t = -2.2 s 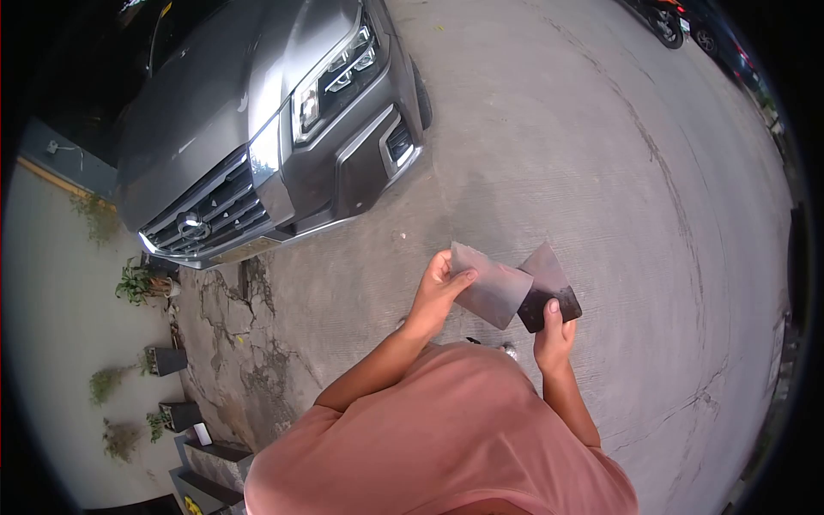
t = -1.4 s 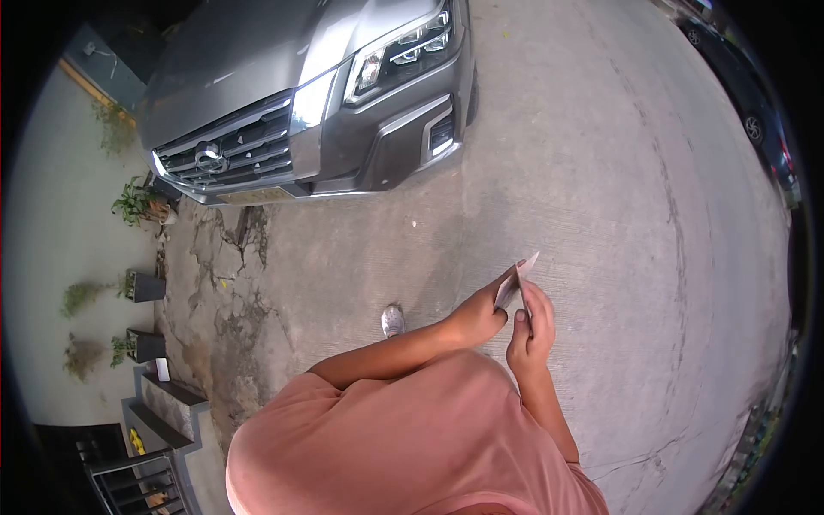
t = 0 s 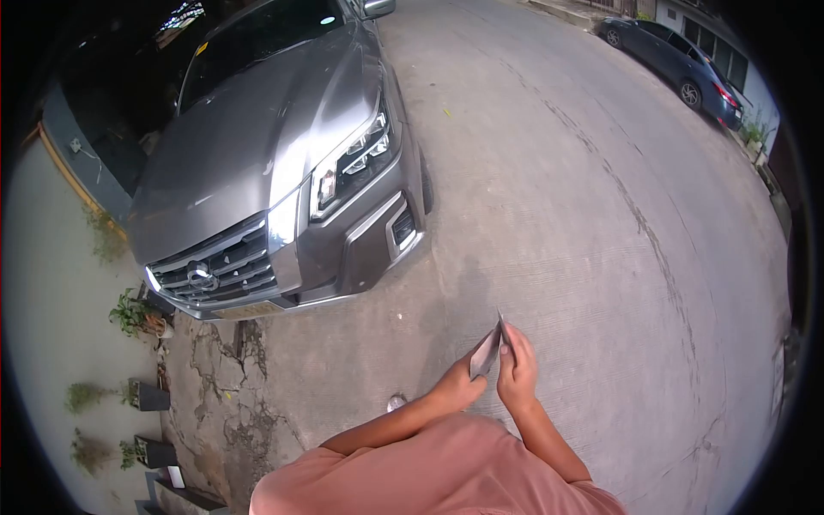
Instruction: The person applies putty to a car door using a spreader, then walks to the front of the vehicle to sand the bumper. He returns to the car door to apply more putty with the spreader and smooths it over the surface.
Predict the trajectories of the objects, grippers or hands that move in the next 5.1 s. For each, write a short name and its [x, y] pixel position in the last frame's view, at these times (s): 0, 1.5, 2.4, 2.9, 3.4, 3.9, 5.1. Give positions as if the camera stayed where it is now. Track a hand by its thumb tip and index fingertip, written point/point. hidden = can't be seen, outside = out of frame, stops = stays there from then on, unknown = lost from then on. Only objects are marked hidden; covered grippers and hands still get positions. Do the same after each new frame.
larger metal putty spreader: [503, 337] [502, 375] [529, 347] [507, 339] [489, 349] [486, 321] [482, 329]
smaller metal putty spreader: [484, 353] [482, 322] [433, 323] [487, 377] [554, 330] [472, 362] [464, 378]
left hand: [484, 372]/[494, 347] [473, 338]/[478, 322] [415, 336]/[424, 312] [494, 378]/[501, 360] [483, 379]/[494, 365] [490, 360]/[483, 318] [474, 372]/[482, 319]
right hand: [500, 351]/[506, 327] [513, 359]/[523, 346] [545, 335]/[542, 331] [536, 344]/[533, 348] [577, 335]/[566, 321] [482, 378]/[473, 353] [475, 392]/[467, 370]

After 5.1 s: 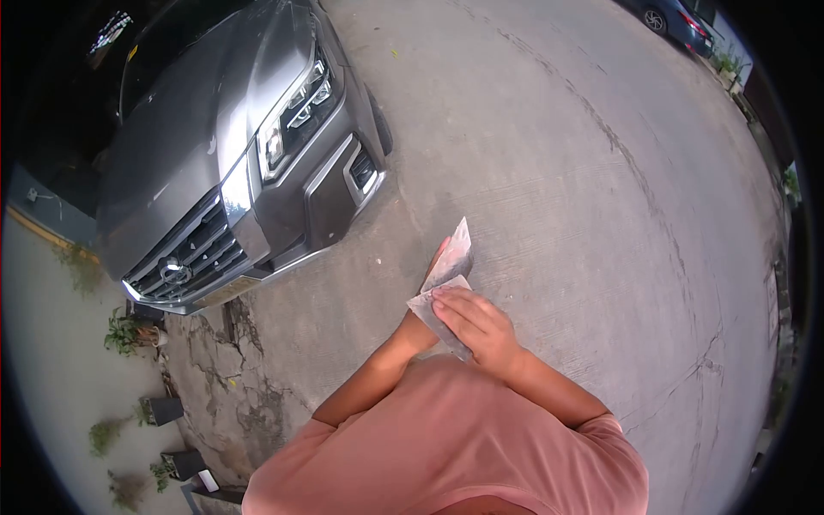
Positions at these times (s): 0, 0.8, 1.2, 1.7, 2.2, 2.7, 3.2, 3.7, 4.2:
larger metal putty spreader: [452, 256] [437, 265] [425, 284] [450, 294] [459, 291] [441, 280] [448, 259] [436, 285] [359, 353]
smaller metal putty spreader: [438, 313] [429, 321] [491, 277] [476, 294] [482, 281] [511, 253] [477, 317] [471, 294] [465, 282]
left hand: [451, 304]/[449, 245] [441, 307]/[431, 253] [404, 279]/[425, 271] [449, 287]/[425, 255] [459, 313]/[464, 264] [442, 300]/[444, 281] [441, 278]/[447, 253] [420, 299]/[439, 285] [344, 361]/[352, 353]
right hand: [454, 327]/[438, 303] [438, 319]/[422, 304] [497, 285]/[490, 261] [483, 304]/[474, 278] [478, 290]/[475, 264] [527, 236]/[531, 223] [482, 294]/[491, 273] [490, 309]/[479, 298] [469, 277]/[474, 273]

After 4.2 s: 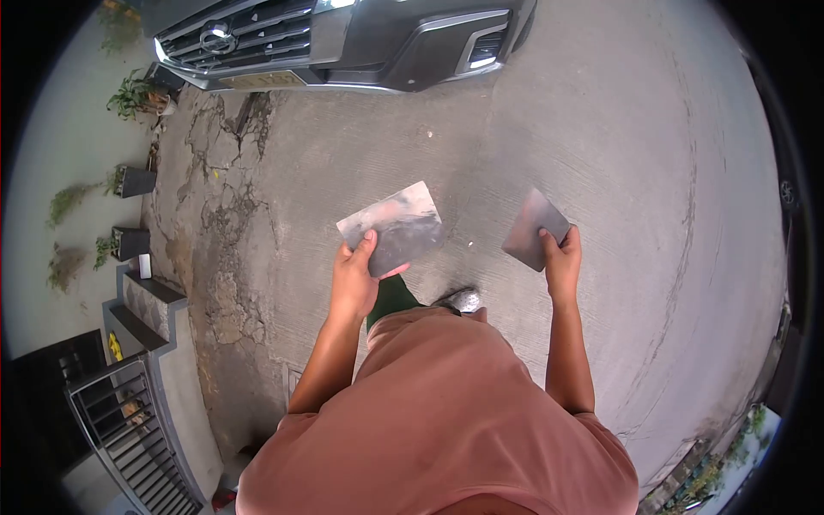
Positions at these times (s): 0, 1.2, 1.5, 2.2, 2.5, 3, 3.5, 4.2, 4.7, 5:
larger metal putty spreader: [391, 228] [159, 298] [127, 274] [105, 253] [89, 242] [87, 219] [87, 171] [90, 138] [86, 134] [80, 136]
smaller metal putty spreader: [536, 229] [155, 271] [117, 282] [95, 251] [83, 250] [79, 200] [77, 157] [83, 132] [90, 125] [92, 131]
left hand: [370, 228]/[382, 222] [156, 299]/[160, 296] [139, 270]/[122, 275] [109, 250]/[100, 252] [92, 241]/[89, 244] [80, 220]/[87, 215] [83, 167]/[89, 162] [89, 145]/[93, 135] [84, 140]/[88, 129] [79, 137]/[82, 132]
right hand: [544, 228]/[549, 228] [166, 263]/[152, 268] [126, 285]/[111, 292] [96, 251]/[93, 254] [86, 248]/[80, 249] [82, 202]/[76, 200] [76, 160]/[76, 155] [82, 140]/[82, 134] [88, 121]/[93, 117] [90, 122]/[99, 115]

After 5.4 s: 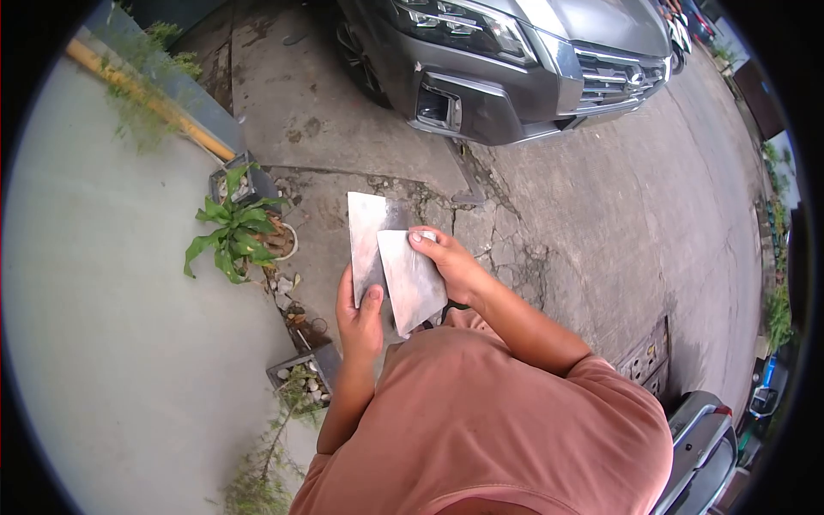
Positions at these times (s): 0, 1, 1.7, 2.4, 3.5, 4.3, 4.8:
larger metal putty spreader: [371, 229] [377, 163] [389, 138] [388, 131] [367, 121] [218, 98] [242, 43]
smaller metal putty spreader: [412, 278] [406, 193] [420, 166] [421, 160] [401, 145] [234, 102] [238, 56]
left hand: [374, 285]/[361, 255] [403, 202]/[372, 187] [422, 173]/[385, 160] [423, 167]/[385, 156] [398, 152]/[366, 142] [220, 115]/[222, 111] [225, 67]/[234, 68]
right hand: [410, 235]/[401, 234] [499, 121]/[517, 97] [504, 94]/[512, 80] [514, 75]/[509, 87] [502, 98]/[500, 105] [259, 77]/[256, 93] [248, 39]/[245, 43]

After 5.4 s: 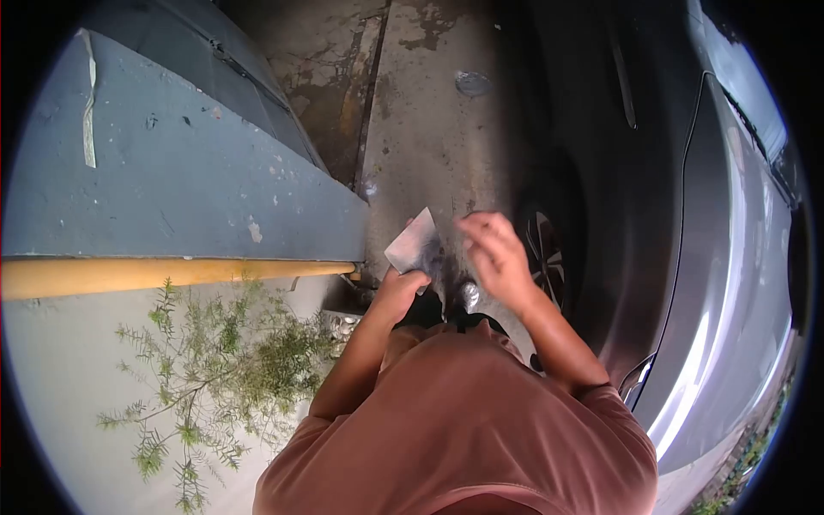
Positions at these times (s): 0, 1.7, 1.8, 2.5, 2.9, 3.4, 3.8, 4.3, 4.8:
larger metal putty spreader: [415, 246] outside outside outside outside outside outside outside outside
smaller metal putty spreader: [452, 251] hidden hidden outside outside outside outside outside outside
left hand: [425, 265]/[426, 246] outside outside outside outside outside outside outside outside
right hand: [471, 248]/[459, 223] outside outside outside outside outside outside outside outside

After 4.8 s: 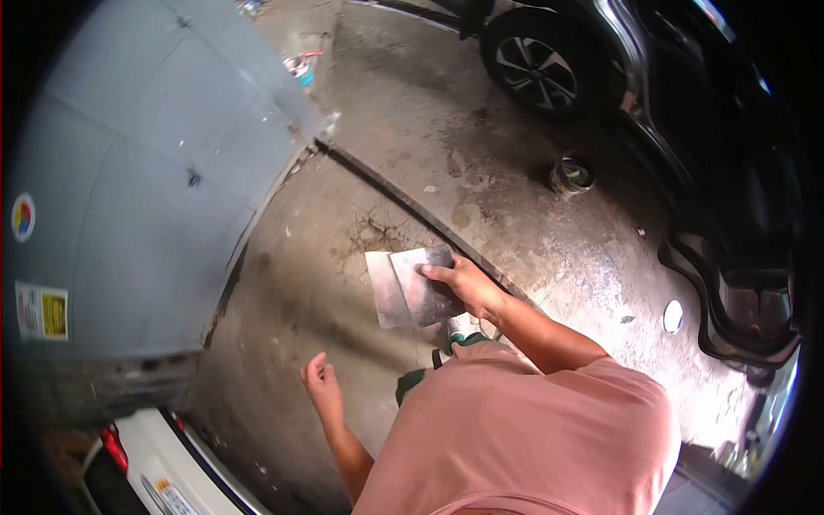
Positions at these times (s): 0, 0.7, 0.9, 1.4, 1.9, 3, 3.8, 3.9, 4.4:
larger metal putty spreader: [386, 290] [359, 114] [389, 86] [480, 67] [567, 59] [572, 130] stops
smaller metal putty spreader: [427, 285] [379, 136] [395, 112] [481, 81] [584, 72] [627, 98] [624, 105] [623, 107] [622, 118]
left hand: [325, 365]/[321, 358] [357, 203]/[365, 188] [379, 157]/[402, 160] [470, 77]/[473, 76] [561, 44]/[565, 63] [567, 115]/[574, 133] stops
right hand: [423, 267]/[417, 267] [391, 125]/[387, 124] [409, 106]/[409, 105] [514, 84]/[534, 77] [590, 76]/[598, 82] [620, 99]/[632, 101] [617, 106]/[627, 108] [616, 108]/[627, 111] [616, 116]/[626, 122]

